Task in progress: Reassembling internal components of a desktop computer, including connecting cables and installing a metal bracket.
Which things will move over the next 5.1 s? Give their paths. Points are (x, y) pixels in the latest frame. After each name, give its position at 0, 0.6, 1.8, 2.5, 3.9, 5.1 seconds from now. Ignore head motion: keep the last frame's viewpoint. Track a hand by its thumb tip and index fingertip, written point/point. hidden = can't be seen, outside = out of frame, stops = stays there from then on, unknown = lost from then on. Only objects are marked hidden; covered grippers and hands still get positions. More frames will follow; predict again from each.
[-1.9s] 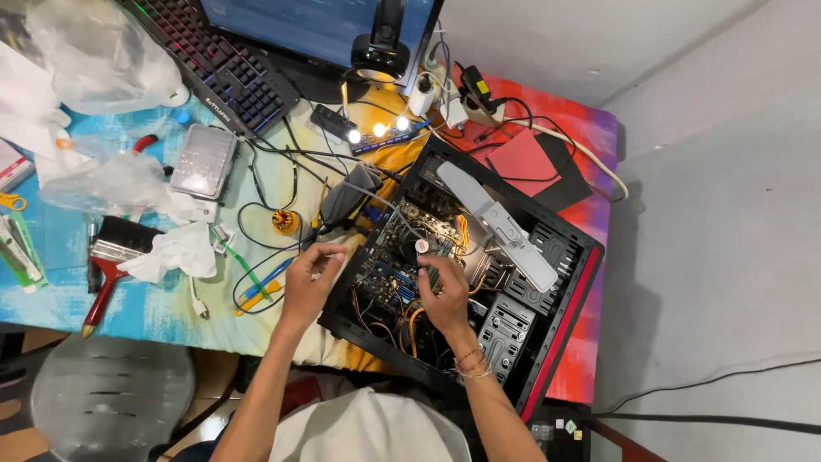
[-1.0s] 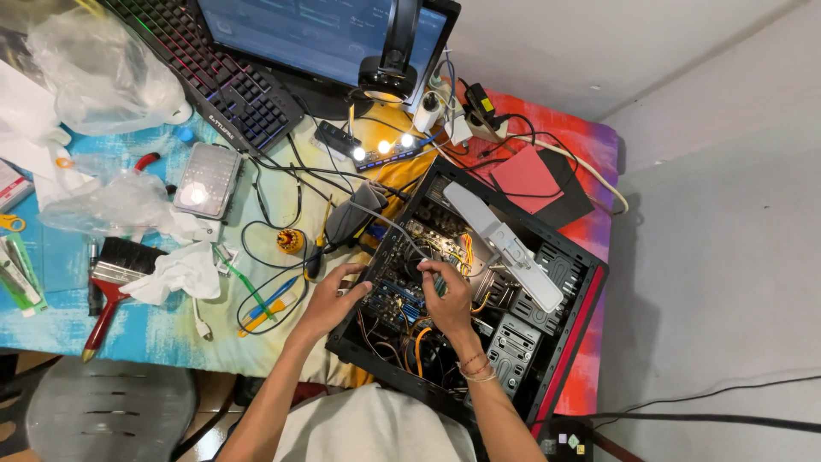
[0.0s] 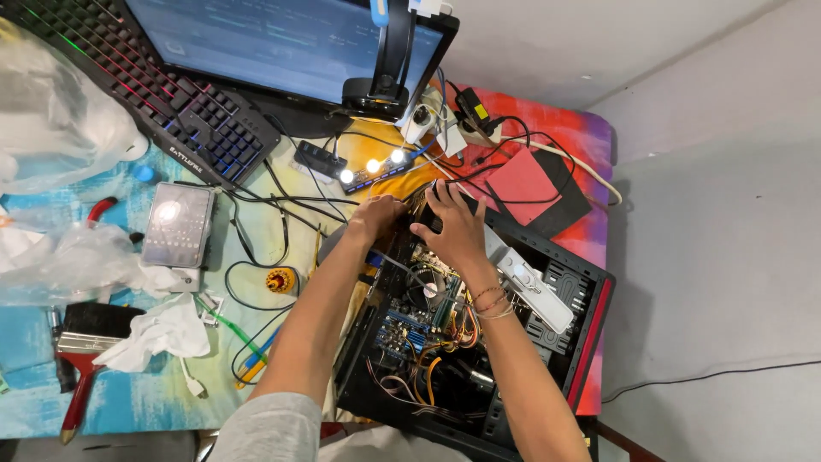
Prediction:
long grey folding lamp bar: (517, 269) (517, 269) (495, 260) (495, 251) stops
black power cord with plug: (403, 205) (402, 207) (376, 206) stops
orange SATA cable: hidden hidden (507, 333) (499, 332) (486, 330) (500, 314)
left hand: (396, 222)/(401, 214) (389, 219)/(401, 218) (486, 339)/(494, 329) (475, 342)/(483, 340) (464, 342)/(462, 335) (505, 299)/(498, 296)
right hand: (410, 225)/(428, 190) (410, 221)/(430, 186) (531, 332)/(544, 313) (549, 325)/(552, 306) (548, 328)/(550, 307) (560, 317)/(561, 296)

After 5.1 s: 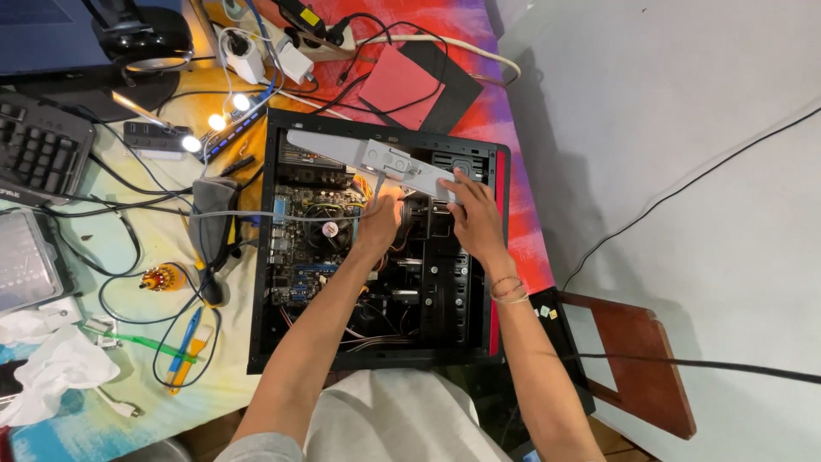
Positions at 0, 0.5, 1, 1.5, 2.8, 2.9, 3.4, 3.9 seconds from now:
orange SATA cable: (403, 226) (408, 212) (409, 213) (409, 212) stops
left hand: (399, 209)/(396, 209) (408, 219)/(416, 212) (409, 217)/(418, 210) (408, 219)/(416, 212) (410, 218)/(418, 213) (409, 218)/(417, 212) (410, 215)/(412, 207) (412, 210)/(414, 202)
right hand: (451, 205)/(440, 182) (450, 197)/(440, 177) (448, 196)/(440, 178) (448, 196)/(440, 177) (448, 194)/(439, 176) (448, 192)/(439, 175) (443, 189)/(435, 172) (439, 186)/(433, 169)

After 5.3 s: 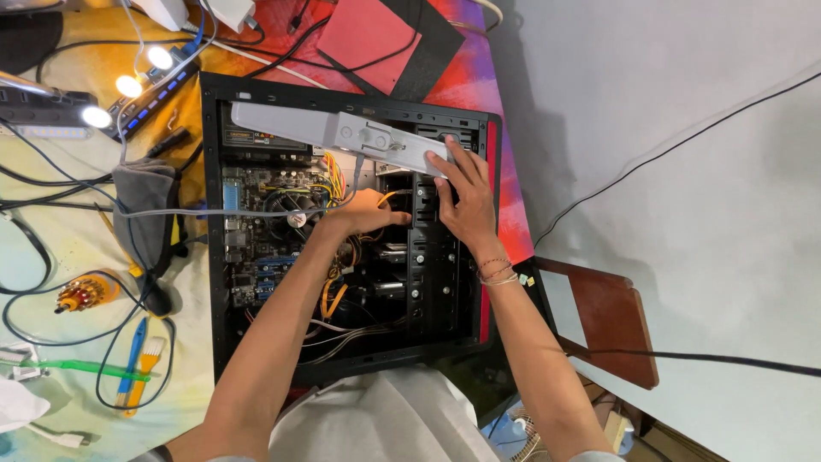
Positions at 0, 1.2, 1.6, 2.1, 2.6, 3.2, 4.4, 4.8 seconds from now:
left hand: (407, 223)/(385, 226) (396, 210)/(395, 185) (385, 185)/(388, 186) (390, 189)/(390, 187) (389, 189)/(388, 185) (394, 195)/(391, 192) stops

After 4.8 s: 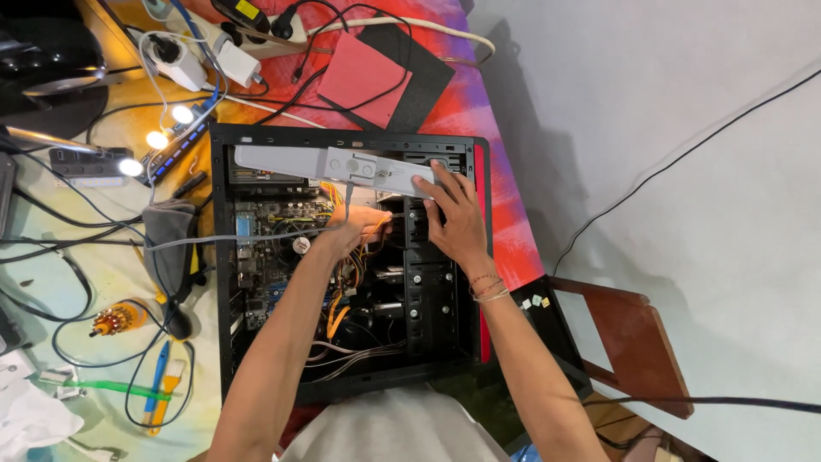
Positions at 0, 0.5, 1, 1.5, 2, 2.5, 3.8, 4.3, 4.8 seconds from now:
long grey folding lamp bar: (337, 166) (345, 164) (348, 177) (345, 192) (337, 190) stops
black power cord with plug: (190, 184) (190, 184) (190, 184) (190, 184) (190, 184) (190, 184) (190, 184) (220, 177) (221, 173)
orange SATA cable: (384, 223) (374, 228) (371, 241) stops
left hand: (392, 214)/(389, 219) (374, 248)/(366, 231) (339, 300)/(335, 280) (333, 308)/(339, 302) (266, 336)/(286, 320) outside/(30, 382) outside/(11, 220) (236, 185)/(226, 180) (210, 184)/(220, 173)
right hand: (429, 195)/(413, 178) (429, 201)/(420, 184) (422, 229)/(419, 210) (411, 254)/(416, 227) (326, 294)/(315, 288) (272, 324)/(203, 306) (236, 231)/(196, 169) (192, 118)/(190, 94) (183, 121)/(210, 134)

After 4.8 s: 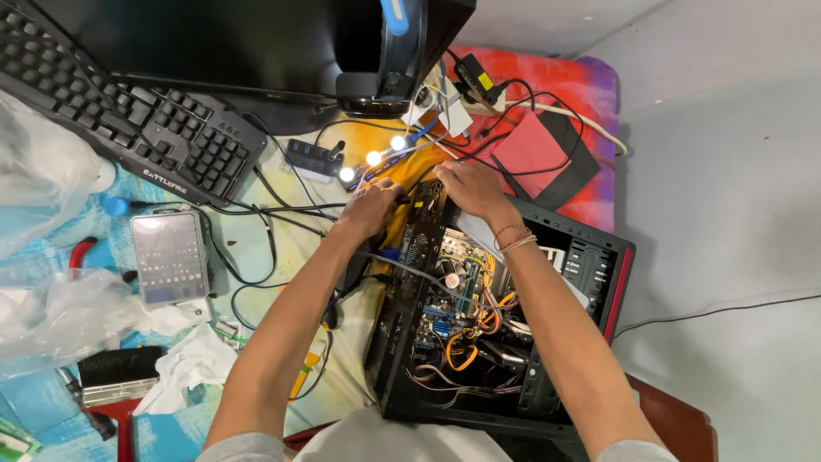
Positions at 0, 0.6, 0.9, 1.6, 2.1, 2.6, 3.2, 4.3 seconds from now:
black power cord with plug: (399, 199) (410, 193) (410, 197) (404, 206) (407, 205) (404, 203) (405, 210) (402, 216)
left hand: (391, 206)/(398, 199) (402, 208)/(412, 194) (406, 211)/(412, 200) (406, 218)/(409, 211) (409, 216)/(411, 209) (408, 213)/(410, 211) (413, 214)/(412, 216) (519, 357)/(539, 358)
right hand: (436, 170)/(436, 179) (437, 174)/(447, 196) (435, 176)/(445, 197) (433, 174)/(441, 192) (431, 172)/(437, 189) (432, 167)/(436, 183) (437, 170)/(435, 177) (578, 380)/(581, 366)

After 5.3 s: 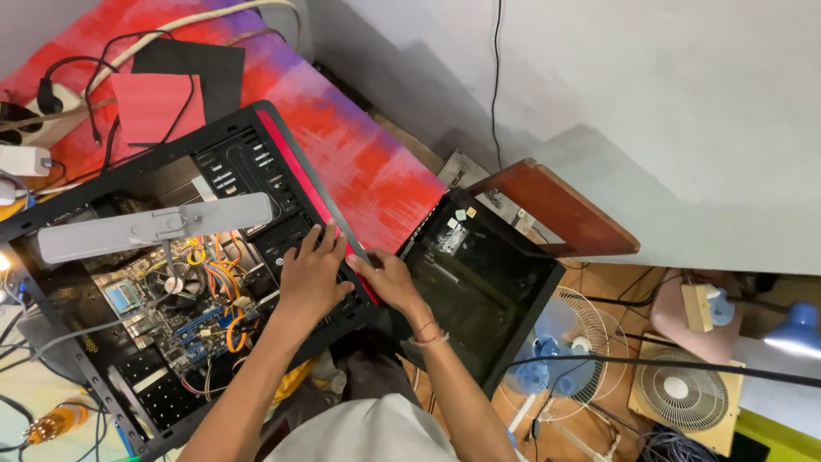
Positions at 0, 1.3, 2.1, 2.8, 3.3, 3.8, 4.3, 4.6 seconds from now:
left hand: (350, 289)/(342, 238) outside outside outside outside outside (399, 454)/(411, 425) (440, 405)/(439, 385)
right hand: (345, 257)/(359, 254) outside/(444, 434) outside/(263, 437) outside outside (350, 453)/(277, 430) (448, 357)/(474, 335) (442, 351)/(458, 332)

